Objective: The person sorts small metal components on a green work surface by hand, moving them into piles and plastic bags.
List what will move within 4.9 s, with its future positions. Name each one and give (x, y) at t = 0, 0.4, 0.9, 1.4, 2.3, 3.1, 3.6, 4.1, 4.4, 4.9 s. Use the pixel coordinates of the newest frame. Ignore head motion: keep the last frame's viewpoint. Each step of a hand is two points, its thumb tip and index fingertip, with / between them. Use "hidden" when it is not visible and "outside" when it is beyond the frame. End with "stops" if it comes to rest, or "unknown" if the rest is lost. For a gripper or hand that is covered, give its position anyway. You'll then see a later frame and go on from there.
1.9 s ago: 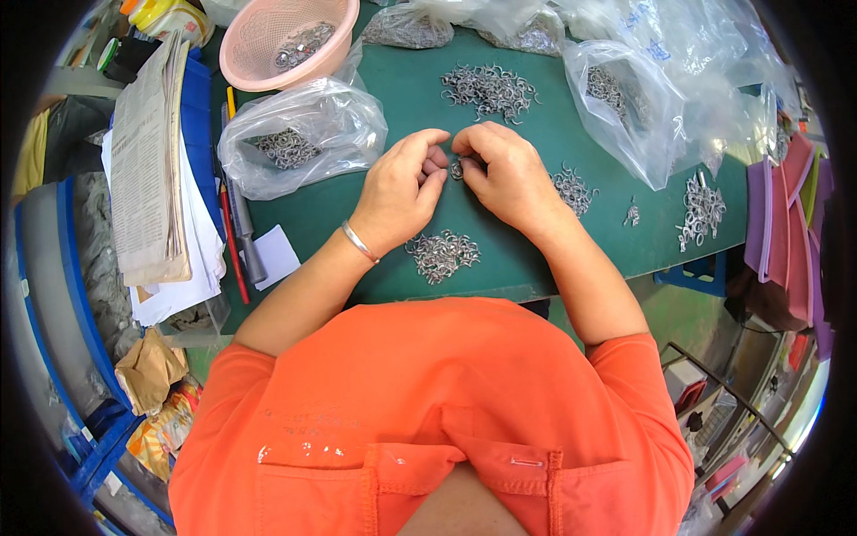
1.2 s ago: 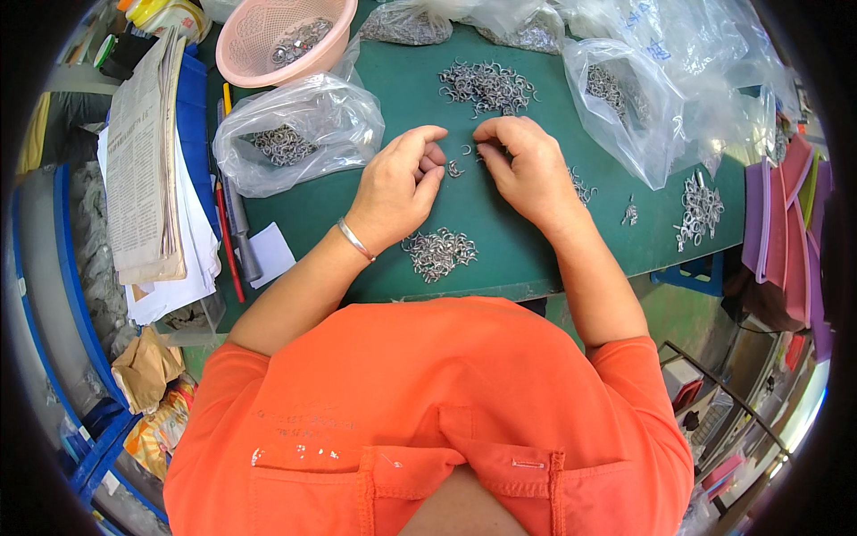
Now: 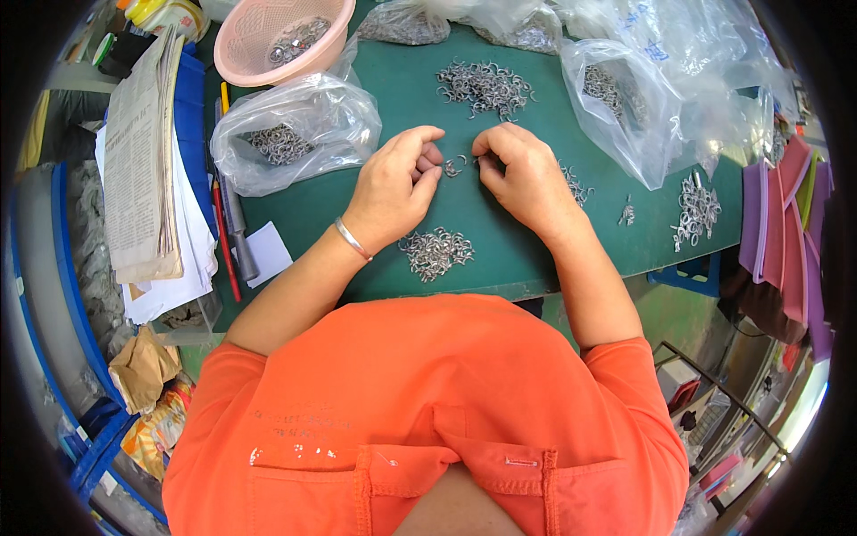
small knotted bag of metal parts: (407, 20) (407, 20) (407, 20) (407, 20) (407, 20) (407, 20) (407, 20) (388, 16) (408, 29) (427, 24)
small bunch of metal hooks: (453, 167) (453, 167) (452, 162) (449, 169) (440, 174) (443, 213) hidden hidden hidden hidden
left hand: (432, 171)/(439, 134) (432, 171)/(436, 135) (450, 163)/(459, 142) (451, 162)/(446, 155) (431, 171)/(434, 162) (435, 203)/(433, 195) (421, 140)/(414, 105) (453, 10)/outside (462, 56)/(437, 14) outside
right hand: (489, 157)/(482, 150) (555, 173)/(549, 164) (488, 186)/(490, 176) (493, 171)/(490, 163) (463, 177)/(463, 173) (469, 185)/(459, 178) (468, 164)/(464, 152) (475, 167)/(471, 158) stops

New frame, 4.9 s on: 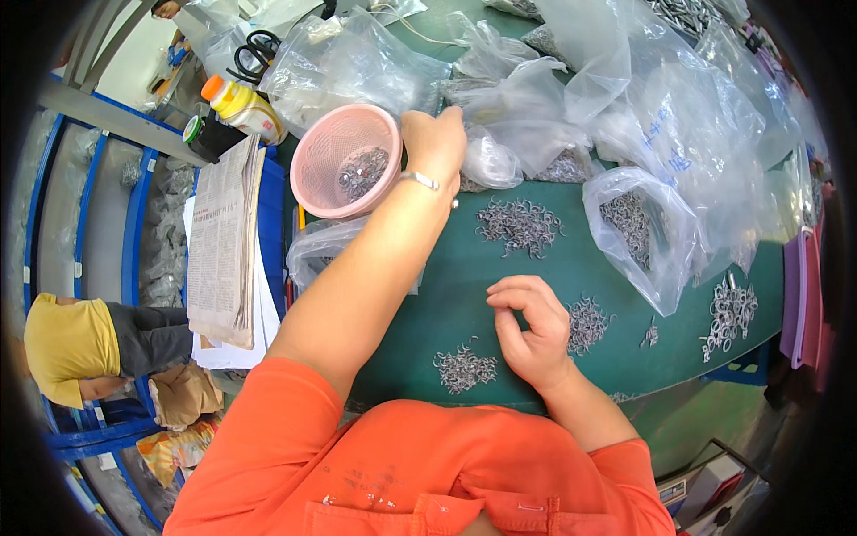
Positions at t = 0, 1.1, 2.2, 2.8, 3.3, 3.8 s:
flat clear bag with a few metal parts: (382, 74) (360, 39) (163, 182) (126, 286) (135, 319) (135, 328)
left hand: (457, 106)/(437, 116) (267, 59)/(288, 40) (112, 262)/(117, 229) (126, 305)/(124, 294) (132, 331)/(129, 319) (130, 335)/(131, 317)
right hand: (501, 305)/(495, 300) (498, 293)/(491, 290) (506, 283)/(499, 282) stops

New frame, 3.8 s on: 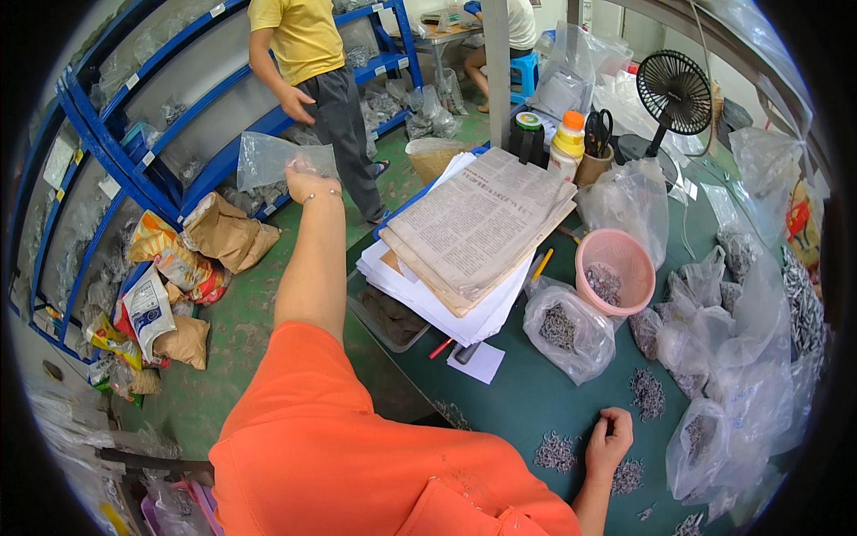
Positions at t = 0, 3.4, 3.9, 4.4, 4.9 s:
flat clear bag with a few metal parts: (285, 161) (667, 336) (646, 334) (659, 330) (659, 333)
right hand: (606, 420)/(605, 415) (651, 353)/(653, 343) (583, 370)/(587, 359) (670, 375)/(672, 366) (714, 362)/(716, 352)

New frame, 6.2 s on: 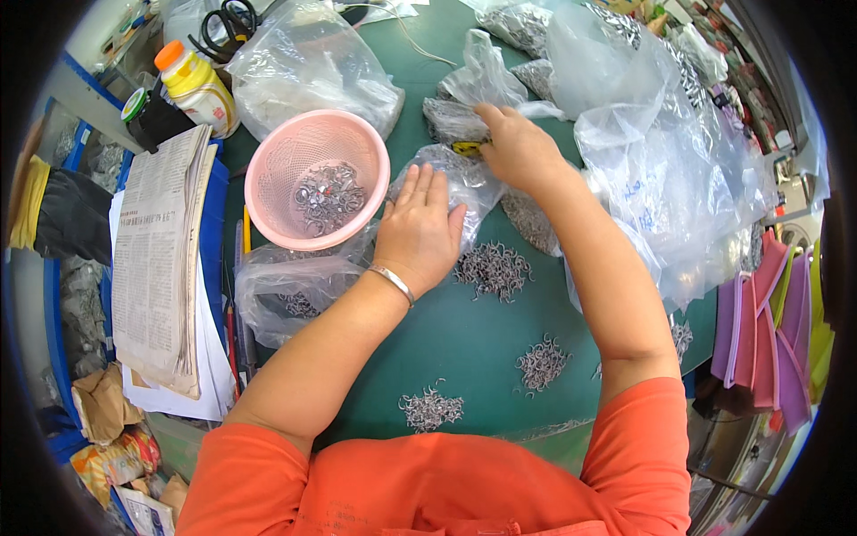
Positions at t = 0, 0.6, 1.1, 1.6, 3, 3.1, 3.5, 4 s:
bag of parts with yellow smiley: (462, 127) (502, 121) (515, 120) (493, 152) (477, 149) stops
small loose-handled bag of metal parts: (479, 78) (479, 78) (479, 78) (479, 78) (476, 103) (483, 94) stops
large clear bag with blue writing: (663, 181) (663, 181) (663, 181) (663, 181) (663, 181) (663, 181) (697, 204) (697, 195)
right hand: (497, 140)/(485, 126) (529, 97)/(525, 100) (546, 98)/(534, 96) (486, 141)/(514, 138) (480, 173)/(468, 138) (522, 165)/(505, 124) (656, 190)/(653, 153) (585, 181)/(579, 150)

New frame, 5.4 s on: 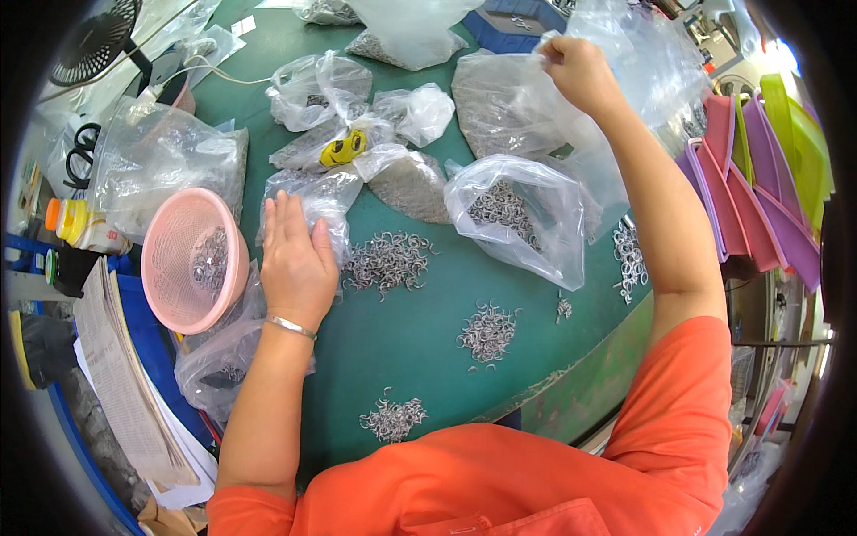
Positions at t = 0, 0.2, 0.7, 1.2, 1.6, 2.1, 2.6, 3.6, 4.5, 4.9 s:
large clear bag with blue writing: (643, 67) (638, 78) (630, 99) (597, 103) stops
clear bag with parts in one corner: (404, 32) (404, 32) (404, 32) (404, 32) (404, 32) (425, 11) (437, 19) stops
wide clear bag of metal parts: (169, 163) (169, 163) (169, 163) (169, 163) (169, 163) (169, 163) (169, 163) (169, 156) (293, 90) (289, 87)
left hand: (317, 223)/(291, 193) (315, 224)/(289, 194) (304, 223)/(281, 195) (294, 222)/(271, 195) (309, 224)/(282, 199) (331, 223)/(299, 197) (329, 222)/(296, 196) (332, 226)/(298, 193) (336, 220)/(302, 191) (345, 216)/(309, 191)
right hand: (553, 65)/(542, 54) (545, 36)/(536, 31) (547, 45)/(541, 35) (560, 205)/(564, 184) (514, 95)/(513, 46) (475, 15)/(490, 18) (441, 58)/(421, 30) (208, 137)/(220, 125) (308, 81)/(300, 75) (302, 87)/(297, 82)

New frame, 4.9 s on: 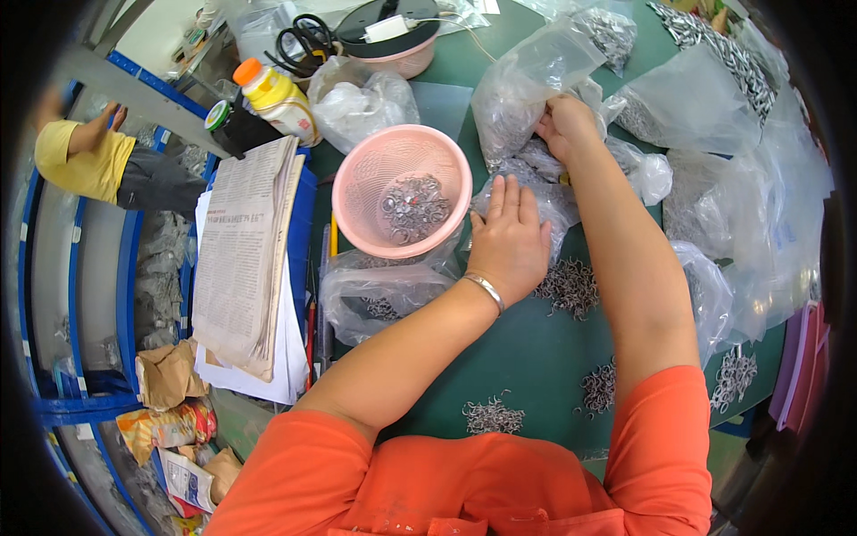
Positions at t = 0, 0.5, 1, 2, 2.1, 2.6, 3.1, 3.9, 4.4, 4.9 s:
wide clear bag of metal parts: (529, 87) (504, 76) hidden hidden hidden hidden hidden hidden hidden hidden
large pile of grey metal hooks: (568, 287) (568, 287) (568, 287) (565, 278) (563, 279) (545, 316) (556, 315) (551, 307) stops
left hand: (542, 227)/(521, 189) (548, 218)/(525, 185) (555, 263)/(561, 239) (530, 283)/(552, 249) (530, 286)/(559, 253) (516, 300)/(551, 262) (534, 318)/(549, 303) (515, 370)/(526, 361) (525, 377)/(535, 371) (515, 364)/(526, 362)
right hand: (540, 92)/(534, 85) (553, 124)/(546, 100) (630, 386)/(628, 372) (590, 289)/(590, 252) (578, 292)/(577, 255) (569, 305)/(550, 273) (580, 343)/(567, 318) (564, 393)/(556, 374) (545, 391)/(549, 385) (555, 390)/(559, 385)

